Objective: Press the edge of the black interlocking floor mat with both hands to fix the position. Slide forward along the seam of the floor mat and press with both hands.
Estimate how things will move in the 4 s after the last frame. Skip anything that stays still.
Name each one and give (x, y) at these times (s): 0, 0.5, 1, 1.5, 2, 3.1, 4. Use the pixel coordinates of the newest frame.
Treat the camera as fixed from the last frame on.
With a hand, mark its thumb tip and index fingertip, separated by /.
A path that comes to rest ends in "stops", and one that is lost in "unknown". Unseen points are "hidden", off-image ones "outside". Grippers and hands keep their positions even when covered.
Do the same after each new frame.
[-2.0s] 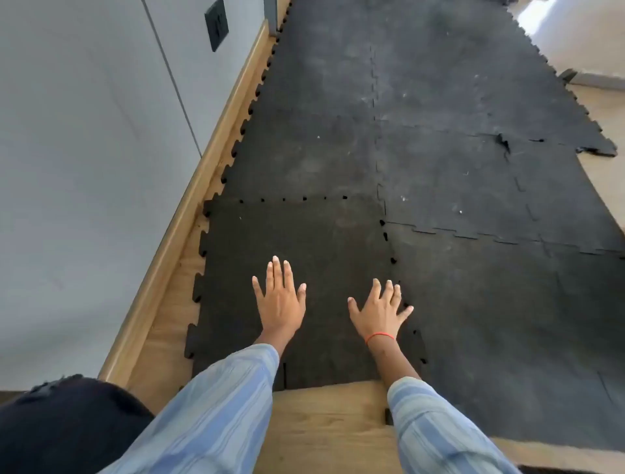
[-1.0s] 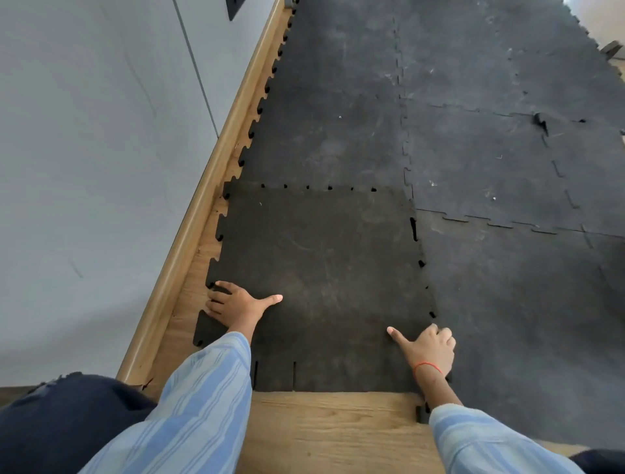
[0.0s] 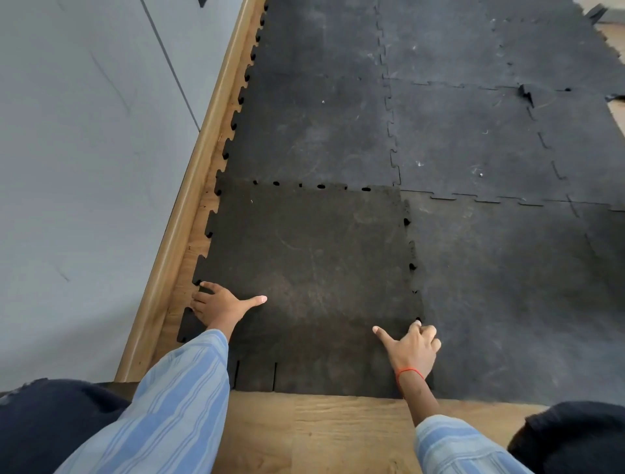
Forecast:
left hand: (265, 298)/(203, 282) (263, 298)/(203, 279) (262, 305)/(202, 283) (287, 308)/(225, 282) (316, 314)/(255, 281) (311, 312)/(254, 278) (321, 308)/(267, 277)
right hand: (376, 327)/(419, 325) (375, 316)/(413, 324) (374, 317)/(411, 325) (388, 317)/(415, 326) (370, 316)/(425, 302) (365, 325)/(416, 310) (418, 318)/(422, 313)

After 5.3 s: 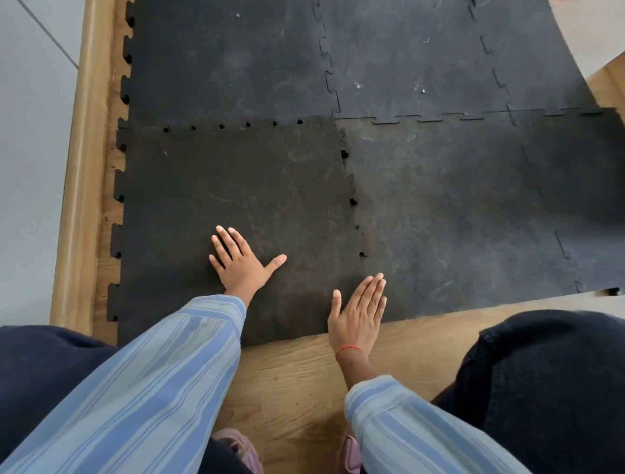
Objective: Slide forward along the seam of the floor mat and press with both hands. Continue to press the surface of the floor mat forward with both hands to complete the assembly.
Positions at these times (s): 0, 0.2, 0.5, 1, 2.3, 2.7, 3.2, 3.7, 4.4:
left hand: (285, 255)/(229, 230) (285, 256)/(229, 231) (286, 256)/(231, 231) (291, 252)/(234, 216) (270, 237)/(241, 173) (266, 216)/(248, 162) (263, 221)/(248, 155) (290, 183)/(251, 139) (261, 182)/(225, 129)
right hand: (338, 294)/(373, 280) (333, 295)/(373, 281) (328, 262)/(363, 247) (327, 221)/(355, 200) (305, 176)/(333, 158) (299, 188)/(328, 161) (299, 188)/(336, 137) (294, 146)/(317, 123) (257, 146)/(270, 128)

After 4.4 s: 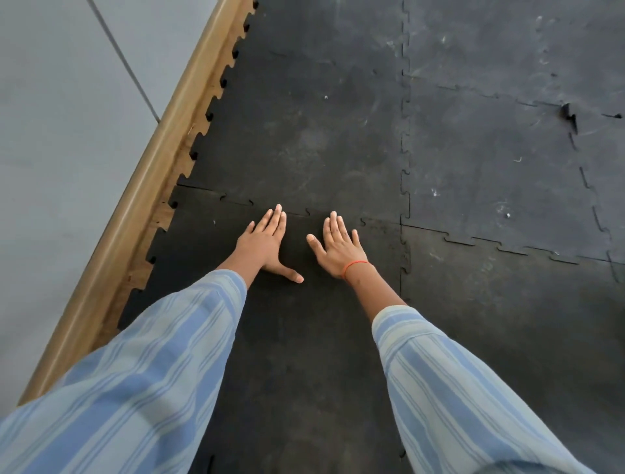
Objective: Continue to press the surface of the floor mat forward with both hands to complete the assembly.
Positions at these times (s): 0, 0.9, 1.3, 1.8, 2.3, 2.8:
left hand: (303, 280)/(281, 209) (259, 238)/(212, 199) (259, 236)/(219, 199) (314, 266)/(295, 216) (325, 348)/(289, 294) (309, 346)/(299, 314)
right hand: (309, 239)/(328, 219) (357, 253)/(386, 232) (354, 252)/(384, 231) (364, 280)/(403, 262) (360, 365)/(404, 362) (349, 320)/(394, 318)

